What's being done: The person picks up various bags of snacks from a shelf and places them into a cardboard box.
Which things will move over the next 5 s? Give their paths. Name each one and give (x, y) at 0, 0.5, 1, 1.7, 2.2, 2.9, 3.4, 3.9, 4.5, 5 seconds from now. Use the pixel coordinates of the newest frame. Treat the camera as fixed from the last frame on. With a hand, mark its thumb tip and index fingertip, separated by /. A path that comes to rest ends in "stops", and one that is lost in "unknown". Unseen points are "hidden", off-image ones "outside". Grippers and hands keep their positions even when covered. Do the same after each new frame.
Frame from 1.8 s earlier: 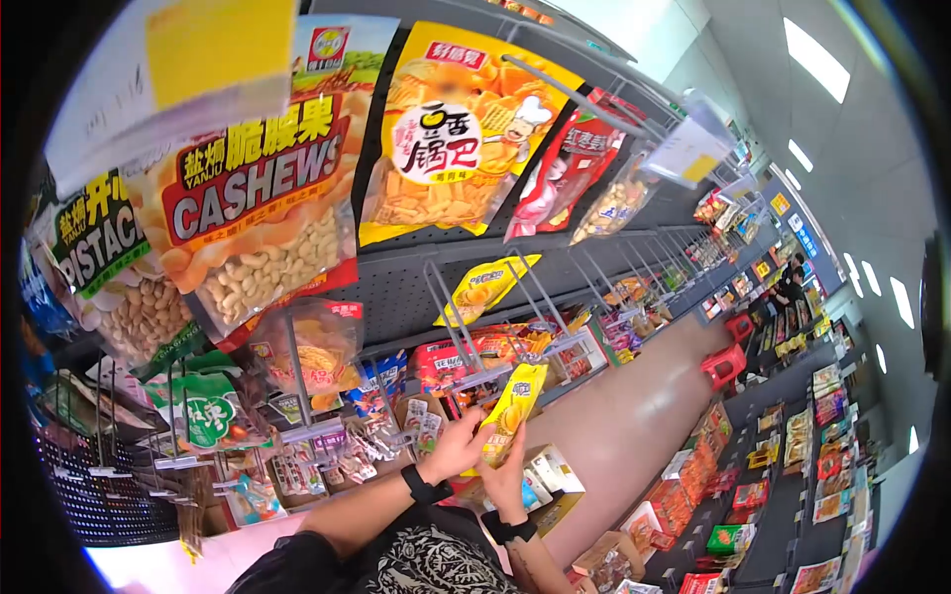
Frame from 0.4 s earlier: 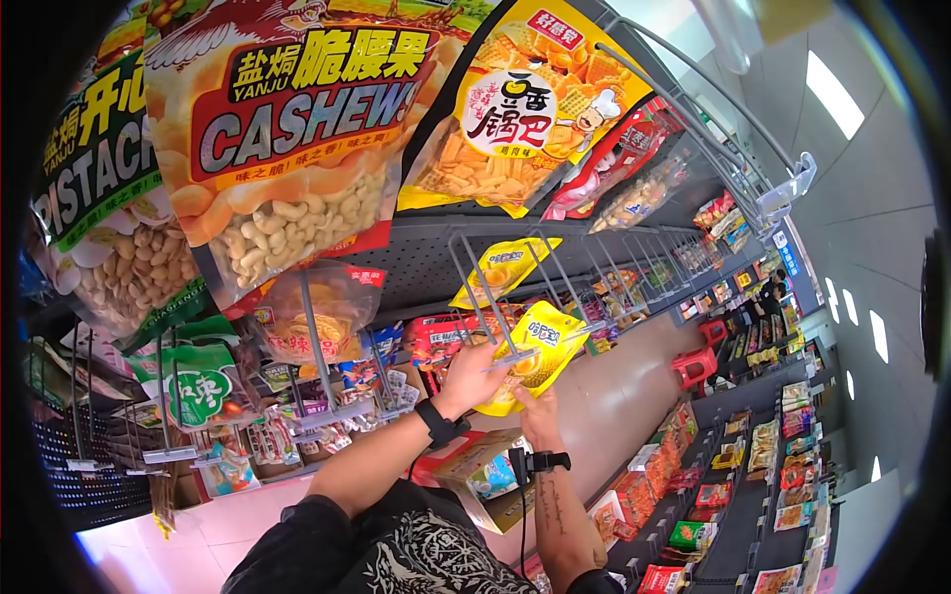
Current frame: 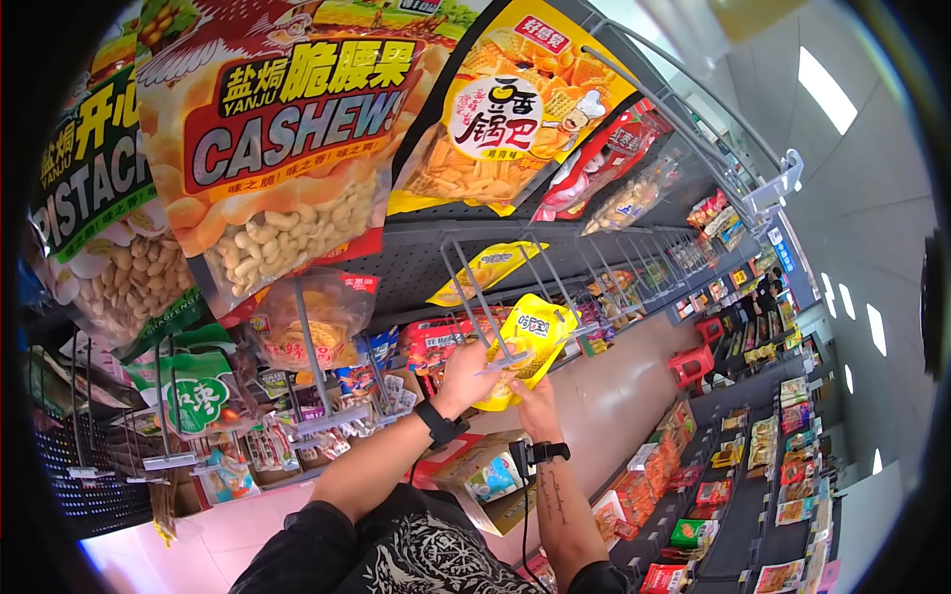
yellow dried durian pouch: (528, 345) (488, 276) stops
blue coconut snack pouch: (495, 477) (495, 477) (490, 476) (549, 480) (455, 421) (468, 400) (464, 395) (456, 369) (432, 285) (429, 282)
left hand: (508, 349)/(501, 343) (479, 311)/(473, 302) (451, 482)/(447, 470) (516, 508)/(512, 468) (441, 436)/(442, 423) (441, 407)/(447, 397) (440, 403)/(447, 394) (429, 370)/(438, 365) (409, 364)/(397, 343) (467, 512)/(462, 502)
right hand: (511, 381)/(523, 354) (516, 461)/(523, 453) (508, 477)/(516, 468) (541, 488)/(544, 485) (480, 465)/(508, 422) (459, 451)/(498, 407) (460, 445)/(494, 398) (465, 422)/(493, 377) (506, 498)/(510, 490) (499, 488)/(498, 486)

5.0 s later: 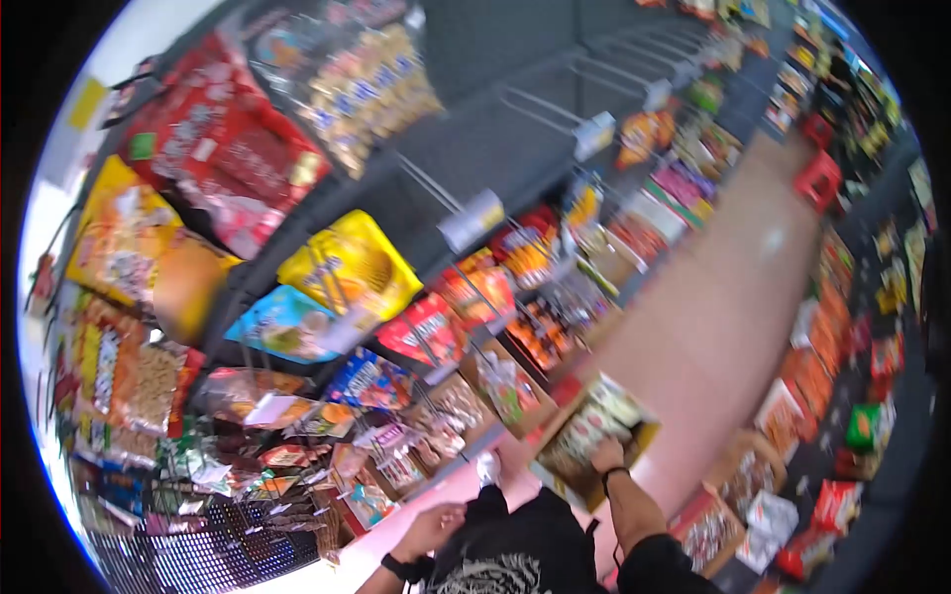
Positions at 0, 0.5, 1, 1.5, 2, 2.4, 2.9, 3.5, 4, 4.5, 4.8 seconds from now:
white pistachio bag: (595, 432) (595, 432) (595, 432) (595, 432) (595, 432) (708, 370) (619, 282) (535, 302) (571, 269) (582, 230) (578, 204)
open cardboard box: (594, 443) (595, 444) (596, 439) (594, 440) (667, 401) (711, 370) stops
red plastic stool: hidden hidden hidden hidden (581, 465) (720, 341) stops
left hand: (461, 519)/(462, 508) (507, 509)/(510, 498) (496, 509)/(502, 498) (435, 503)/(439, 493) (449, 476)/(454, 467) (527, 423)/(526, 414) (620, 290)/(608, 272) (523, 322)/(511, 307) (562, 254)/(553, 245) (577, 211)/(563, 207) (575, 189)/(558, 187)
right hand: (590, 453)/(593, 448) (584, 474)/(582, 472) (584, 499)/(578, 494) (577, 500)/(575, 494) (647, 458)/(646, 451) (726, 383)/(724, 374) (684, 249)/(681, 239) (590, 328)/(572, 288) (623, 292)/(613, 268) (627, 257)/(632, 214) (619, 241)/(622, 200)

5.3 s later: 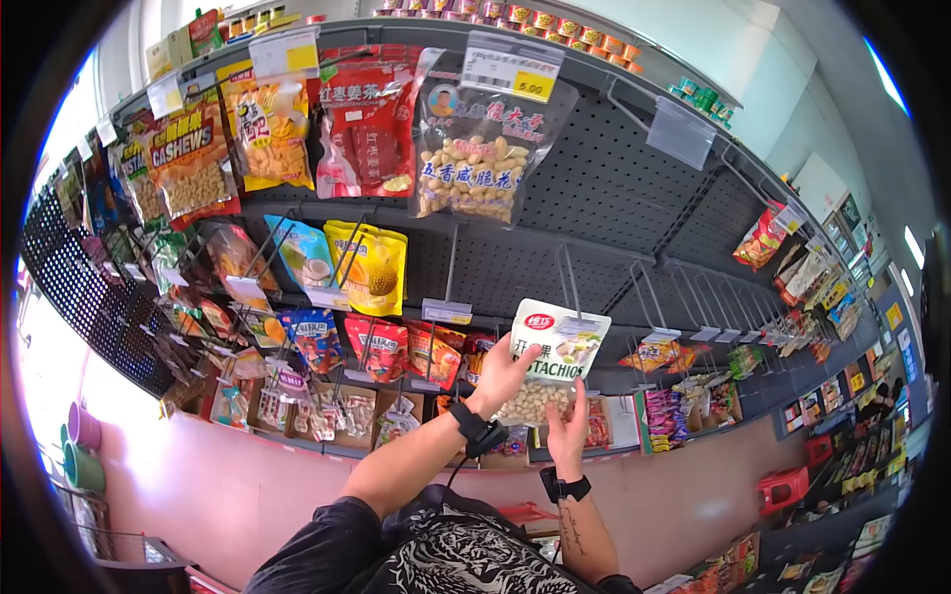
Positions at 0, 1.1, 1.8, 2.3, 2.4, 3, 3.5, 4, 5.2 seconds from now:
white pistachio bag: (547, 362) (539, 299) (542, 279) stops
white pistachio bag: hidden (557, 553) (557, 553) (557, 551) (547, 551) (552, 551) (494, 429) (511, 401) (545, 298)
left hand: (537, 347)/(535, 337) (515, 283)/(524, 280) (471, 471)/(474, 471) (463, 498)/(465, 495) (465, 501)/(467, 500) (495, 510)/(492, 501) (485, 424)/(489, 414) (496, 396)/(506, 389) (536, 285)/(539, 280)
right hand: (549, 405)/(575, 381) (509, 439)/(518, 430) (538, 570)/(541, 570) (561, 562)/(564, 560) (557, 564)/(555, 564) (554, 561)/(557, 552) (546, 441)/(577, 415) (462, 440)/(516, 407) (509, 330)/(546, 292)

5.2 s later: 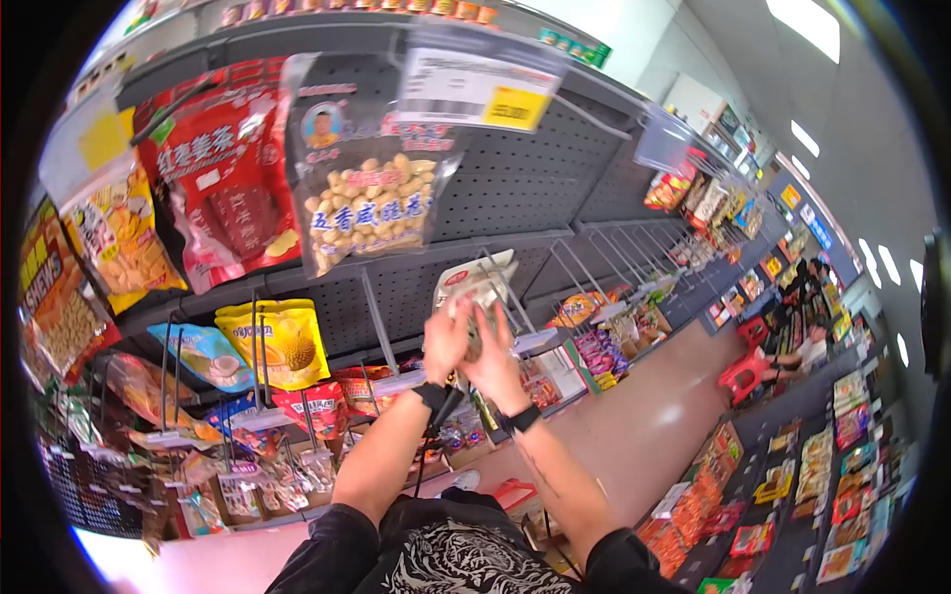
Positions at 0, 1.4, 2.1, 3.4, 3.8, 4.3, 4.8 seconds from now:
cream dried tangerine peel bag: hidden (556, 511) (552, 533) (565, 351) (572, 341) (574, 335) (565, 322)
left hand: (467, 303)/(466, 293) (495, 511)/(492, 509) (551, 521)/(546, 511) (564, 367)/(554, 348) (569, 359)/(562, 336) (573, 347)/(563, 326) (569, 341)/(553, 324)
right hand: (454, 358)/(480, 307) (583, 516)/(595, 506) (581, 535)/(583, 537) (535, 398)/(577, 365) (542, 384)/(580, 352) (551, 376)/(582, 340) (545, 370)/(575, 334)

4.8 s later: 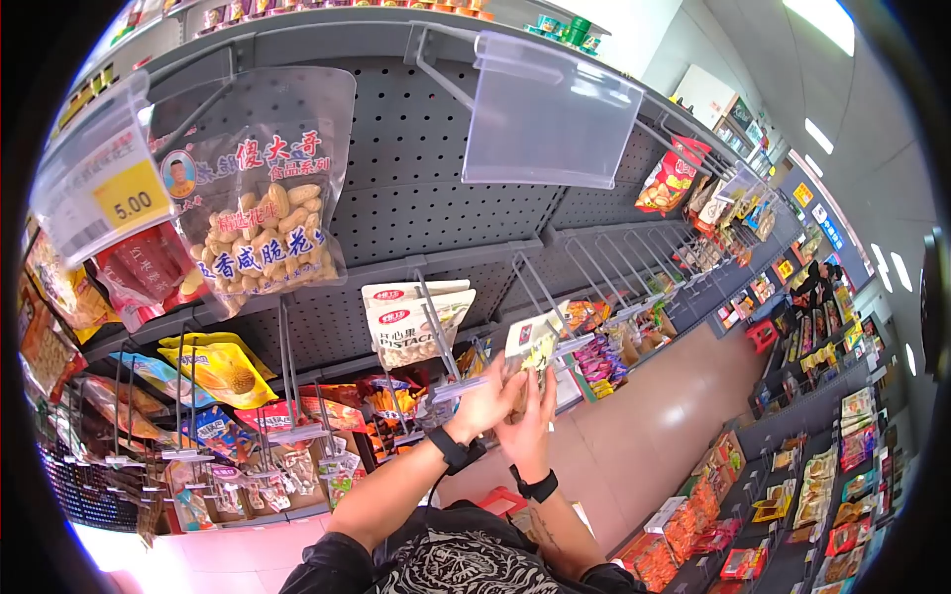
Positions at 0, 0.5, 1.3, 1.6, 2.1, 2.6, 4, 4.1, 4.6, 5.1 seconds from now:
cream dried tangerine peel bag: (530, 347) (505, 303) stops
cream dried tangerine peel bag: hidden hidden (571, 529) (580, 523) (561, 528) (565, 524) (564, 548) (563, 552) (515, 437) (527, 381)
left hand: (524, 378)/(510, 353) (468, 424)/(458, 393) (420, 524)/(423, 516) (476, 549)/(475, 543) (466, 555)/(462, 547) (472, 558)/(468, 551) (514, 549)/(512, 524) (533, 540)/(538, 504) (490, 449)/(481, 440) (506, 398)/(496, 384)
right hand: (498, 407)/(533, 369) (467, 395)/(483, 359) (559, 548)/(583, 539) (572, 532)/(584, 524) (563, 534)/(577, 524) (562, 533)/(580, 519) (576, 553)/(584, 546) (589, 545)/(590, 543) (506, 459)/(541, 431) (475, 431)/(528, 394)

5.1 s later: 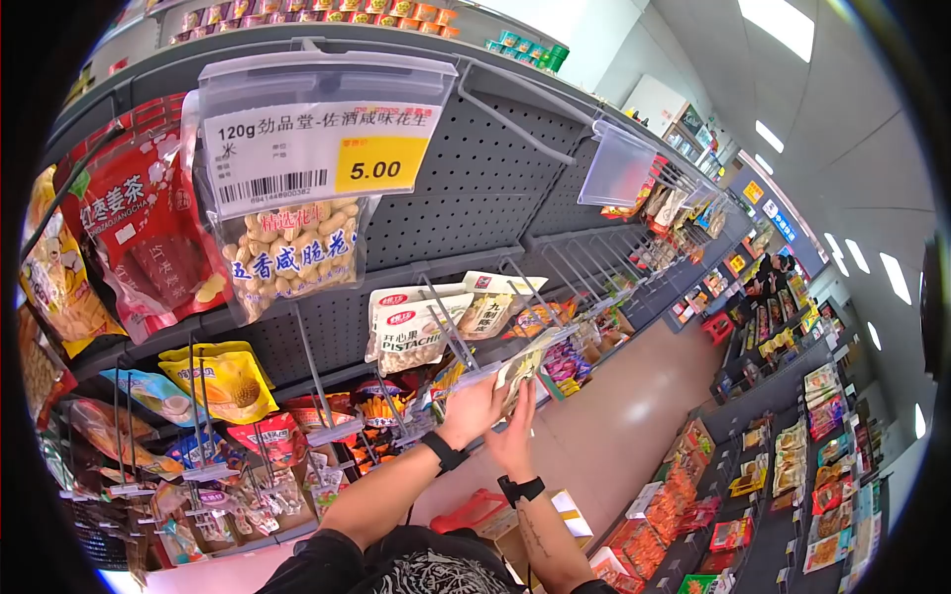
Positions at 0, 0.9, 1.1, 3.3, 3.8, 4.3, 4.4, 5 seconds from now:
cream dried tangerine peel bag: (520, 371) (520, 353) (498, 319) (487, 318) stops
open cardboard box: (538, 532) (538, 532) (538, 532) hidden hidden outside outside hidden
red plastic stool: (473, 514) (473, 514) (473, 514) hidden hidden (443, 534) (431, 546) (328, 590)
left hand: (507, 387)/(495, 376) (508, 367)/(494, 356) (487, 330)/(474, 327) unknown
right hand: (478, 422)/(524, 382) (486, 416)/(523, 375) (478, 455)/(498, 424) unknown

